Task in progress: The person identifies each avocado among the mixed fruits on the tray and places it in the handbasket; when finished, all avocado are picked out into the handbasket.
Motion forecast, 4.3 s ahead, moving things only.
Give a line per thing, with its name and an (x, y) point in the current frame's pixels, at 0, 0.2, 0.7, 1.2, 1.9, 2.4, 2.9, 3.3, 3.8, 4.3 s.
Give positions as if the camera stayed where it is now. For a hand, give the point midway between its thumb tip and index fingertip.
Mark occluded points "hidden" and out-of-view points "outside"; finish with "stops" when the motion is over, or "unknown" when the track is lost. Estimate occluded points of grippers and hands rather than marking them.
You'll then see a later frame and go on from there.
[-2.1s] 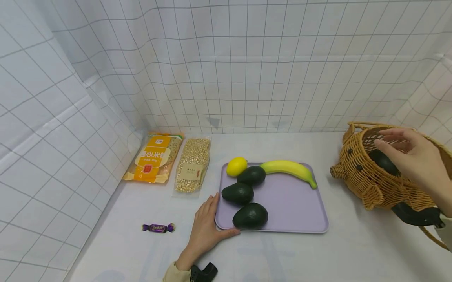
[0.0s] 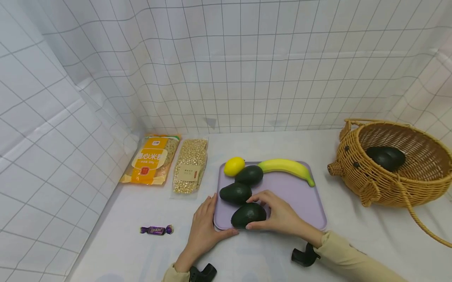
dark green avocado: (249, 216) (250, 216) (252, 216) (260, 214) (278, 204) (296, 184) (329, 155) (363, 138) (394, 127) (407, 126)
right hand: (241, 214) (241, 215) (243, 216) (249, 214) (267, 204) (286, 183) (320, 157) (354, 138) (386, 124) (401, 119)

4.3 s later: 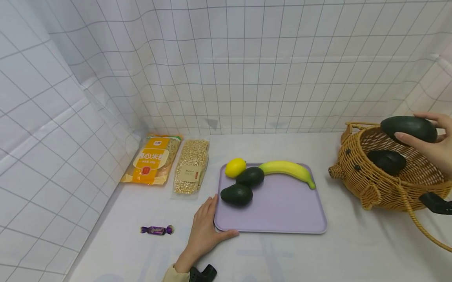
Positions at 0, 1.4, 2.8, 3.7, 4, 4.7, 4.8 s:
right hand: (403, 123) (350, 143) (247, 169) (241, 174) (240, 175) (244, 177) (246, 178)

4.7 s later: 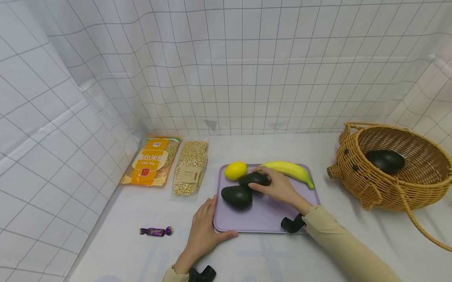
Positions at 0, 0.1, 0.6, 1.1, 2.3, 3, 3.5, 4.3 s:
dark green avocado: (254, 181) (256, 182) (264, 182) (277, 176) (351, 145) (386, 139) (393, 141) (391, 143)
right hand: (243, 178) (245, 178) (252, 180) (266, 175) (342, 143) (378, 133) (384, 133) (384, 133)

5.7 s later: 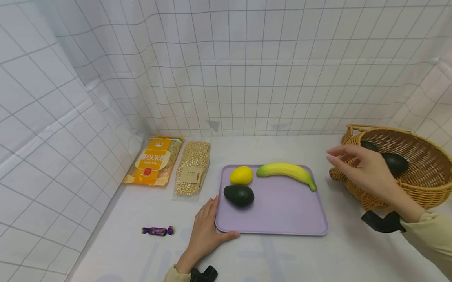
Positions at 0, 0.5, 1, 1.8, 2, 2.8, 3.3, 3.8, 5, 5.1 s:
dark green avocado: (239, 196) (239, 196) (239, 196) (239, 194) (239, 194) (243, 202) (252, 204) (260, 194) (306, 155) (315, 152)
right hand: (322, 157) (264, 176) (236, 186) (229, 194) (228, 195) (232, 201) (240, 203) (251, 194) (299, 155) (308, 151)

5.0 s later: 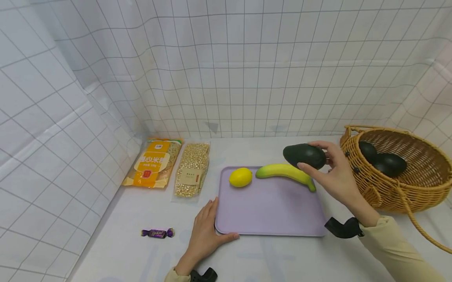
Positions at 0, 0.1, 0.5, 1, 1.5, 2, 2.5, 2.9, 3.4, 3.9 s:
dark green avocado: (305, 156) (314, 153) (349, 144) (379, 140) (397, 136) (404, 134) (403, 136) (401, 140) (395, 149) (418, 172)
right hand: (298, 156) (307, 152) (342, 142) (372, 137) (394, 131) (397, 127) (395, 127) (390, 130) (396, 128) unknown

